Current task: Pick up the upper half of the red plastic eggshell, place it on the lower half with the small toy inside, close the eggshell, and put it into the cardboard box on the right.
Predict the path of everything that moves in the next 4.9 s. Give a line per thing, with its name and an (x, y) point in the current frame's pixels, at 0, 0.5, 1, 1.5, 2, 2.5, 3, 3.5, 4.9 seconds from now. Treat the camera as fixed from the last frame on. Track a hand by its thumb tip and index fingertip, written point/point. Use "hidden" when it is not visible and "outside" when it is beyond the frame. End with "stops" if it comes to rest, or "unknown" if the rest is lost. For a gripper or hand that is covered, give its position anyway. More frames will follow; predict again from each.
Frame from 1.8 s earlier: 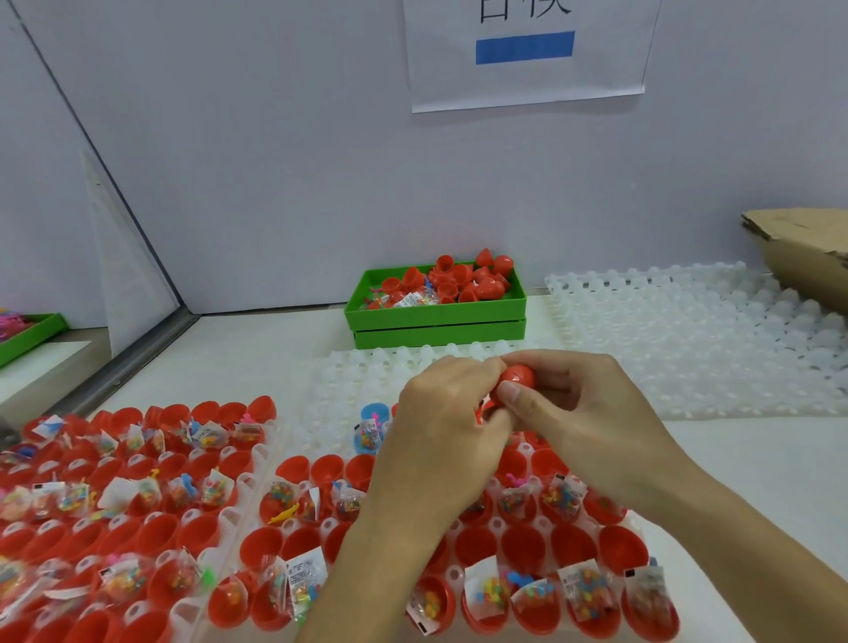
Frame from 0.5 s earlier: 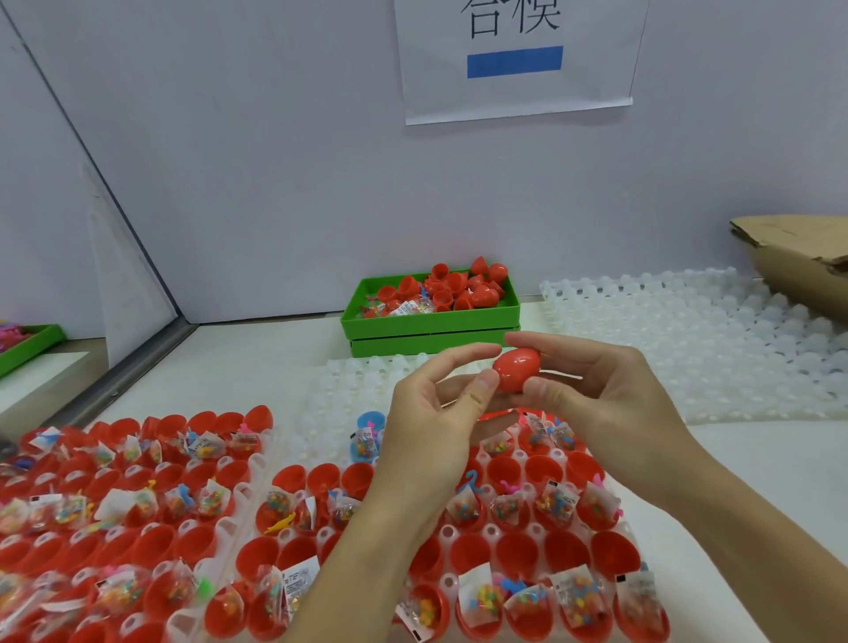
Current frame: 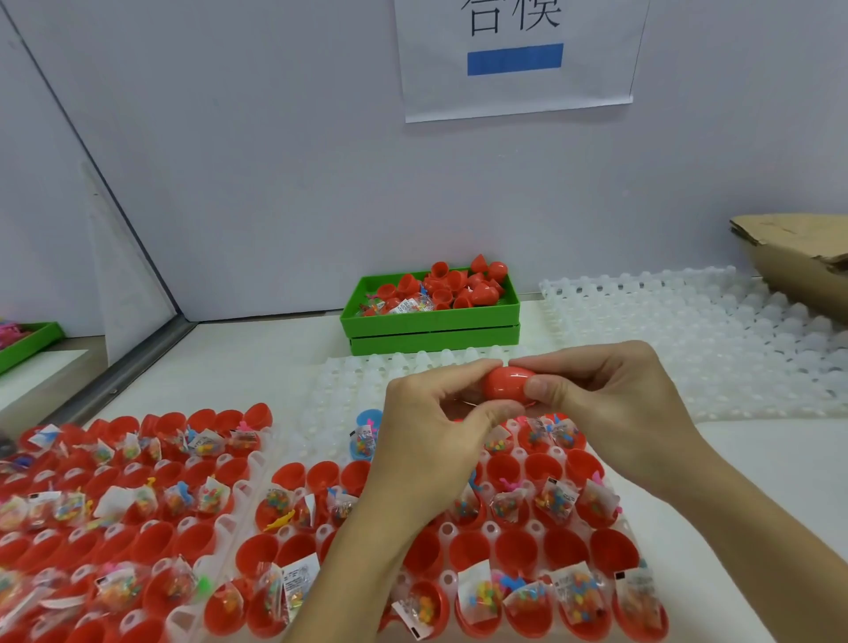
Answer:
red plastic toy egg: (509, 386) (504, 385) (516, 375) (509, 380) (428, 345) (467, 373) (489, 375) (548, 321) hidden
left hand: (515, 406)/(513, 357) (496, 397)/(507, 347) (530, 397)/(521, 330) (508, 396)/(525, 352) (420, 337)/(454, 338) (504, 376)/(463, 371) (493, 397)/(493, 348) (530, 373)/(486, 308) (380, 352)/(403, 357)
right hand: (518, 382)/(508, 362) (509, 384)/(501, 363) (523, 368)/(484, 369) (518, 366)/(479, 381) (545, 342)/(499, 359) (480, 386)/(471, 351) (499, 382)/(483, 351) (555, 317)/(542, 312) (667, 361)/(635, 361)

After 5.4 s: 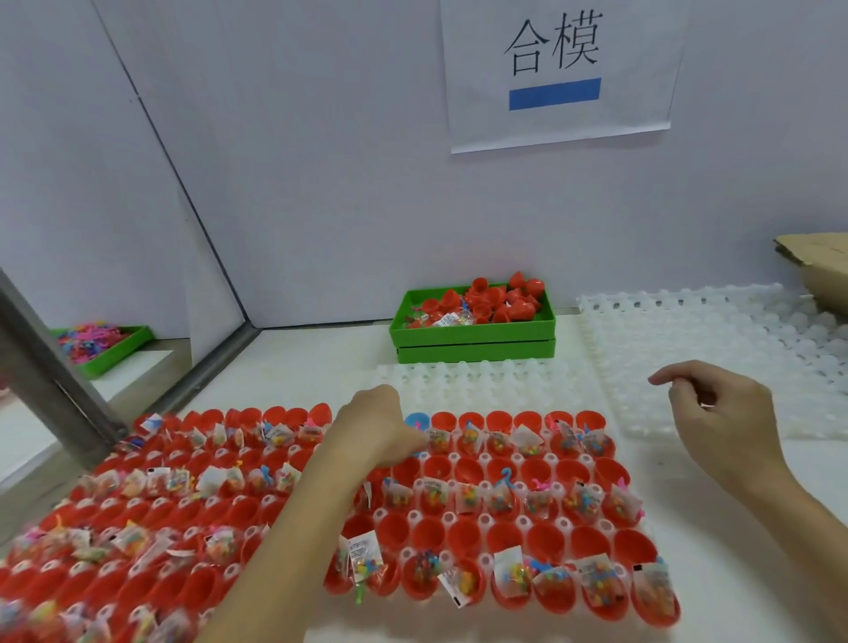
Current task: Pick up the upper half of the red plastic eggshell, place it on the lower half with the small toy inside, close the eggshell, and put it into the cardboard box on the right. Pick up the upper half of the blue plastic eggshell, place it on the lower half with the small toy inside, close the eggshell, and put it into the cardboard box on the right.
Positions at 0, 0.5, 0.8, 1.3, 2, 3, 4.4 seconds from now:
blue plastic toy egg: (417, 426) (419, 426) (418, 421) (539, 385) (557, 416) (562, 416) (563, 409)
left hand: (416, 436)/(390, 442) (432, 436)/(405, 423) (419, 429)/(401, 421) (529, 403)/(528, 383) (550, 405)/(539, 383) (561, 400)/(557, 380) (541, 385)/(548, 371)
right hand: (680, 384)/(646, 384) (673, 390)/(639, 389) (667, 391)/(634, 390) (615, 385)/(595, 372) (566, 403)/(553, 376) (568, 401)/(546, 364) (567, 386)/(558, 355)

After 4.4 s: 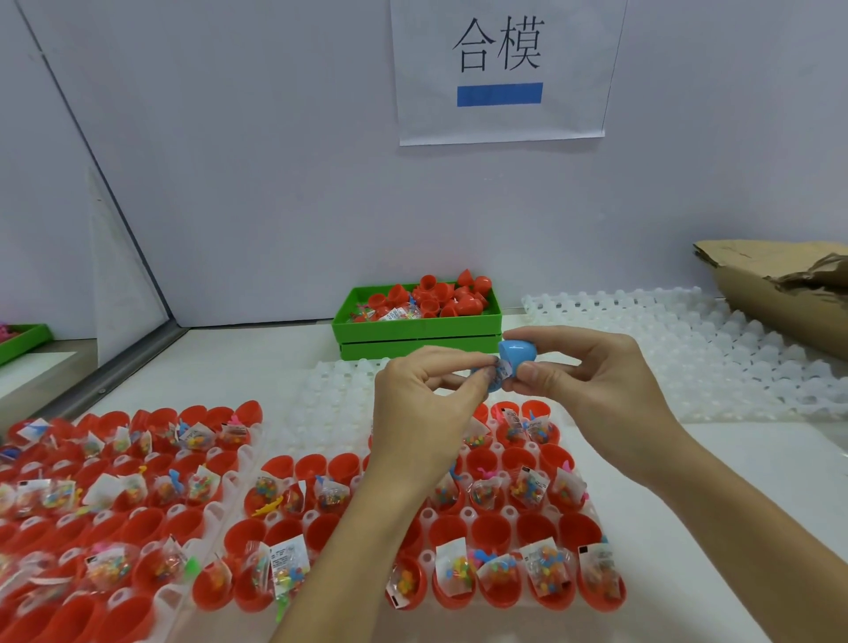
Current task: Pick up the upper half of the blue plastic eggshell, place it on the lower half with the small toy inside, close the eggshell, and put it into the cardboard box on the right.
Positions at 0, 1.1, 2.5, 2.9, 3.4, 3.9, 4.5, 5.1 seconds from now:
blue plastic toy egg: (507, 363) (500, 368) (510, 351) (505, 357) (504, 364) (506, 366) (501, 378) (506, 390)
left hand: (487, 367)/(494, 352) (493, 371)/(495, 358) (501, 371)/(489, 324) (506, 375)/(501, 329) (505, 378)/(507, 331) (504, 379)/(504, 334) (486, 388)/(497, 354) (480, 386)/(506, 360)
right hand: (513, 367)/(504, 333) (514, 379)/(492, 346) (515, 367)/(509, 323) (507, 365)/(503, 329) (506, 373)/(502, 338) (506, 372)/(504, 342) (509, 381)/(490, 353) (511, 395)/(488, 372)

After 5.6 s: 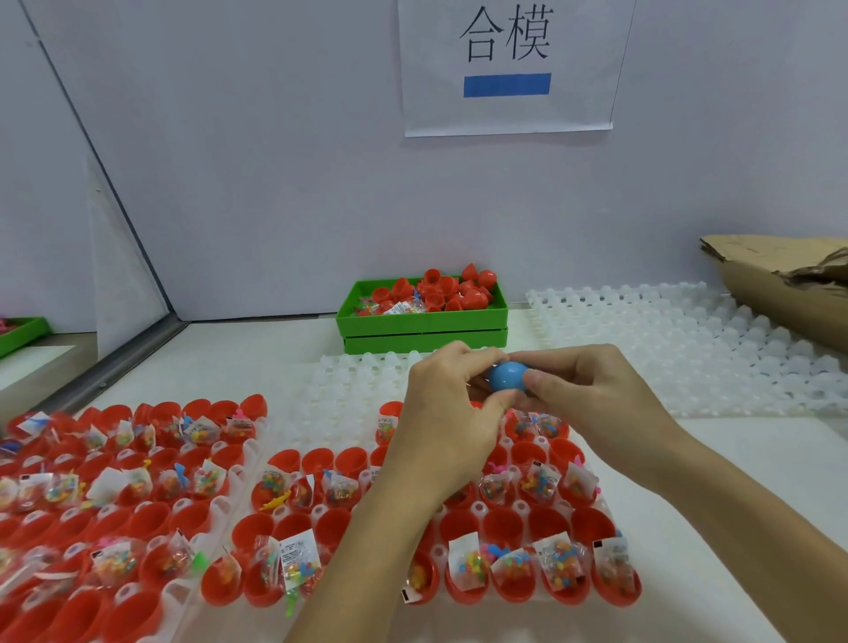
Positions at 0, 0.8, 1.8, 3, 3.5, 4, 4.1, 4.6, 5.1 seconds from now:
blue plastic toy egg: (509, 378) (518, 368) (510, 363) (517, 369) (509, 353) (487, 356) (476, 356) (506, 367) (504, 373)
left hand: (521, 383)/(513, 342) (520, 373)/(528, 345) (492, 353)/(529, 355) (533, 379)/(521, 343) (491, 338)/(485, 317) (496, 351)/(488, 332) (490, 355)/(474, 336) (512, 361)/(501, 350) (495, 368)/(513, 365)
right hand: (516, 374)/(491, 355) (523, 358)/(490, 345) (497, 398)/(498, 326) (527, 347)/(484, 362) (509, 385)/(506, 330) (498, 386)/(500, 330) (503, 384)/(503, 329) (494, 400)/(493, 341) (493, 406)/(489, 347)

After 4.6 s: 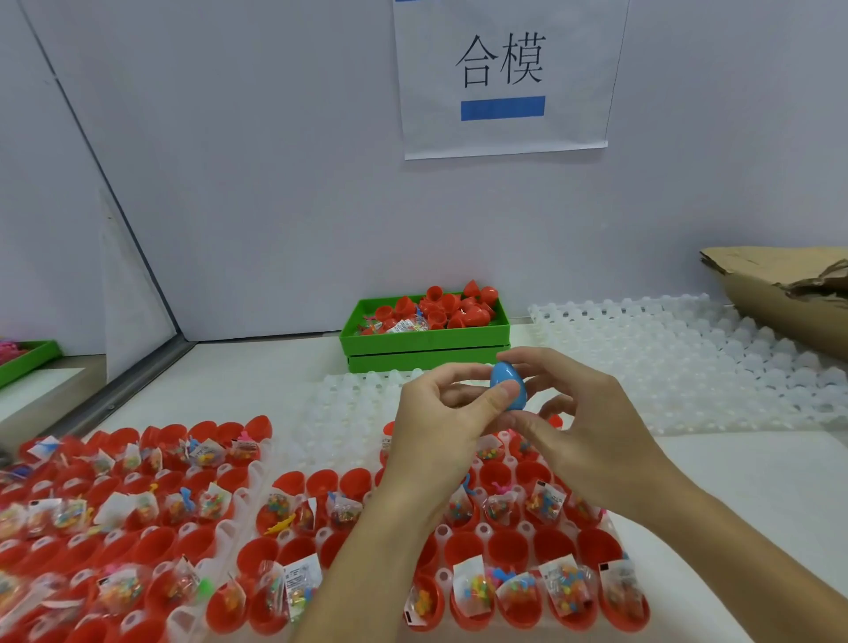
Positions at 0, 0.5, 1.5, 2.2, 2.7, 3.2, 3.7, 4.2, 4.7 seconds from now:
blue plastic toy egg: (507, 386) (505, 392) (519, 378) (506, 392) (521, 394) (523, 387) (503, 380) (699, 260) (798, 260)
left hand: (513, 380)/(501, 369) (496, 388)/(514, 384) (528, 396)/(514, 365) (510, 405)/(505, 394) (524, 391)/(509, 350) (533, 383)/(529, 361) (517, 398)/(514, 338) (525, 379)/(509, 333) (500, 369)/(516, 358)
right hand: (496, 419)/(493, 360) (495, 426)/(489, 367) (521, 392)/(520, 358) (513, 403)/(495, 360) (526, 380)/(503, 346) (531, 368)/(506, 330) (494, 381)/(491, 369) (693, 252)/(705, 252) (747, 267)/(739, 257)

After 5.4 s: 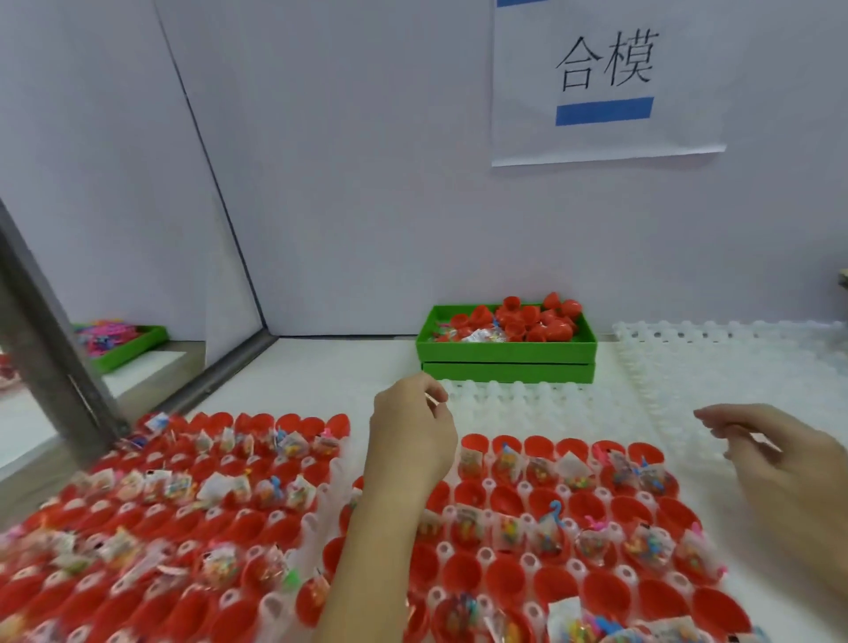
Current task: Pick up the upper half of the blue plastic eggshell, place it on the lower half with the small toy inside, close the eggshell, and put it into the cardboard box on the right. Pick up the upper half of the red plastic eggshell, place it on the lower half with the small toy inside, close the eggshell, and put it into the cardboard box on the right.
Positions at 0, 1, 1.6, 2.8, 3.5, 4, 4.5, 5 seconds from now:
red plastic toy egg: (472, 456) (472, 452) (525, 389) (605, 409) (610, 403) (607, 398) (610, 391) (611, 392)
left hand: (436, 395)/(449, 393) (456, 454)/(450, 432) (557, 413)/(536, 395) (598, 422)/(598, 396) (596, 409)/(609, 384) (590, 399)/(601, 377) (588, 395)/(599, 377) (587, 404)/(602, 381)
right hand: (744, 436)/(697, 412) (473, 433)/(477, 437) (546, 375)/(554, 388) (616, 416)/(612, 401) (638, 398)/(625, 397) (624, 399)/(608, 380) (627, 394)/(611, 375) (631, 393)/(610, 374)

